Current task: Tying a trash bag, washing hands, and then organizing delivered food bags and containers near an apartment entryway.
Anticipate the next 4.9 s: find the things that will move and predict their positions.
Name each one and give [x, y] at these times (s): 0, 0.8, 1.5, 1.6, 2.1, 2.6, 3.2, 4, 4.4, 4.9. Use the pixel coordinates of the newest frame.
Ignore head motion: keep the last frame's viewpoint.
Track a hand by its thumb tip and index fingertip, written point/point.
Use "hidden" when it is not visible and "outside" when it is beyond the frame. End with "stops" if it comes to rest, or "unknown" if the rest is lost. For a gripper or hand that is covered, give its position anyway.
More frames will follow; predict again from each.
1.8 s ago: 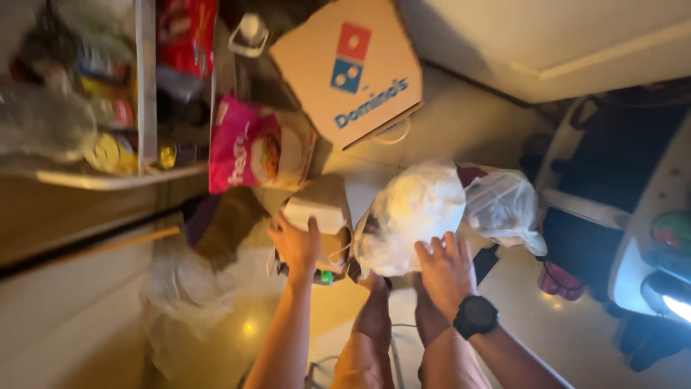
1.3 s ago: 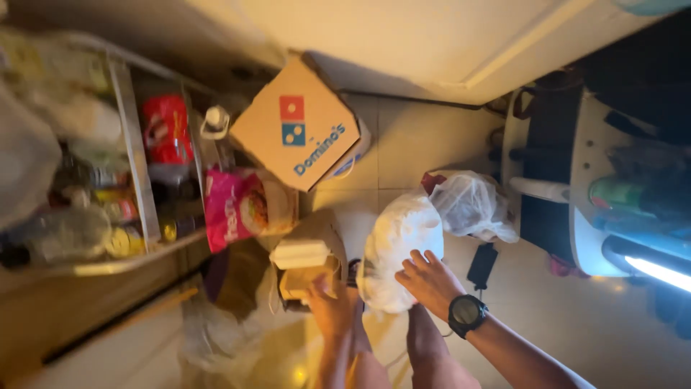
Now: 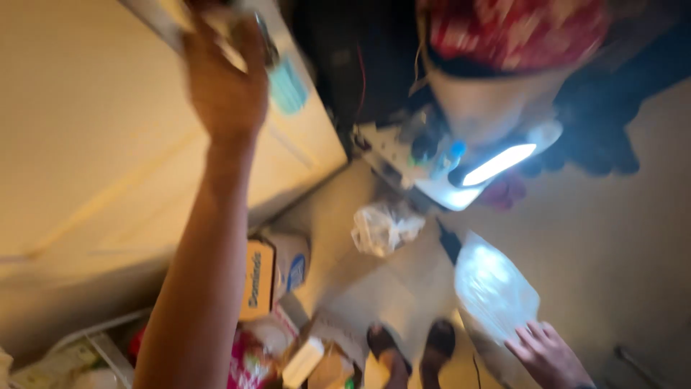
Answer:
full white trash bag: [494, 290] [644, 376] [610, 379] [604, 371] [544, 317] [464, 274] [467, 267] [474, 280] [492, 301] [523, 312]
translucent plastic bag of containers: [385, 228] [385, 228] [385, 228] [385, 228] [385, 228] [424, 257] [420, 285] [423, 278] [420, 299] [467, 310]
cream door with black lock: [130, 140] [273, 170] [153, 162] [149, 173] [188, 210] [305, 218] stops
left hand: [250, 30]/[220, 21] [259, 85]/[257, 83] [341, 220]/[332, 208] [342, 231]/[333, 219] [349, 244]/[325, 220] [420, 254]/[395, 226] [410, 278]/[378, 280] [413, 293]/[402, 278] [415, 305]/[403, 289] [461, 326]/[448, 304]
right hand: [524, 347]/[509, 335] outside outside/[649, 359] outside/[648, 358] [563, 345]/[564, 326] [443, 278]/[447, 272] [450, 275]/[451, 273] [469, 296]/[473, 294] [480, 315]/[492, 309] [487, 335]/[503, 321]

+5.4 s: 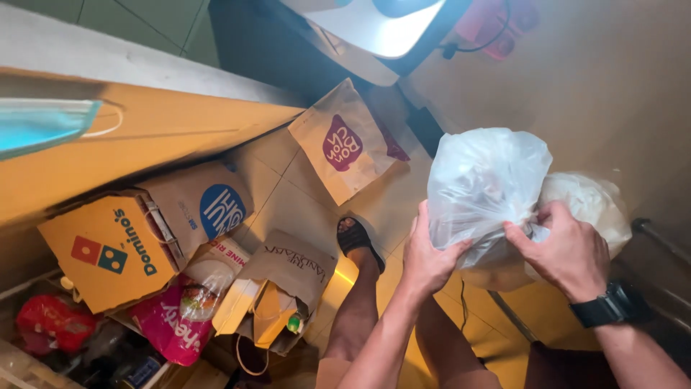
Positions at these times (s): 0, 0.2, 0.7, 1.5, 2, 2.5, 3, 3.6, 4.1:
full white trash bag: [578, 216] [576, 202] [541, 201] [562, 189] [514, 264] [482, 261] [451, 256] [431, 273] [399, 316]
translucent plastic bag of containers: [486, 194] [470, 191] [447, 202] [499, 186] [509, 203] [473, 204] [451, 198] [430, 209] [437, 255]
brown and red Bonchon paper bag: [344, 143] [344, 143] [344, 143] [344, 143] [361, 161] [350, 198] [339, 182] [296, 206] [288, 238]
left hand: [470, 239]/[442, 201] [458, 235]/[433, 199] [437, 236]/[412, 208] [351, 204]/[314, 185] [333, 199]/[332, 200] [369, 250]/[337, 216] [339, 217]/[319, 199] [308, 251]/[290, 258] [282, 296]/[255, 274]
right hand: [506, 227]/[543, 214] [496, 229]/[522, 202] [466, 224]/[494, 206] [515, 215]/[524, 215] [530, 223]/[533, 225] [488, 225]/[503, 228] [466, 218]/[480, 215] [445, 224]/[466, 226] [418, 284]/[410, 231]

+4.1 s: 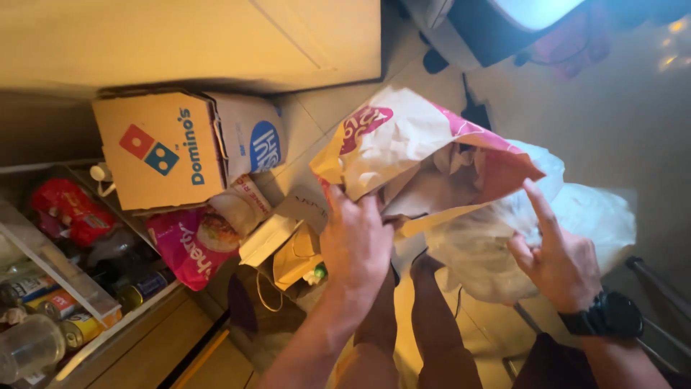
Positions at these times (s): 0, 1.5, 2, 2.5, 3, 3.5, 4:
full white trash bag: [491, 265] hidden hidden [599, 317] outside outside outside
translucent plastic bag of containers: [556, 211] hidden hidden [615, 279] outside outside outside
brown and red Bonchon paper bag: [421, 162] hidden hidden [623, 150] outside outside outside
brown Landmark paper bag with boxes and bottle: [289, 243] [289, 243] [299, 233] [318, 230] [446, 199] [412, 104] [343, 212]
left hand: [391, 219]/[370, 193] [273, 276]/[252, 286] [313, 230]/[294, 240] [315, 257]/[272, 227] unknown

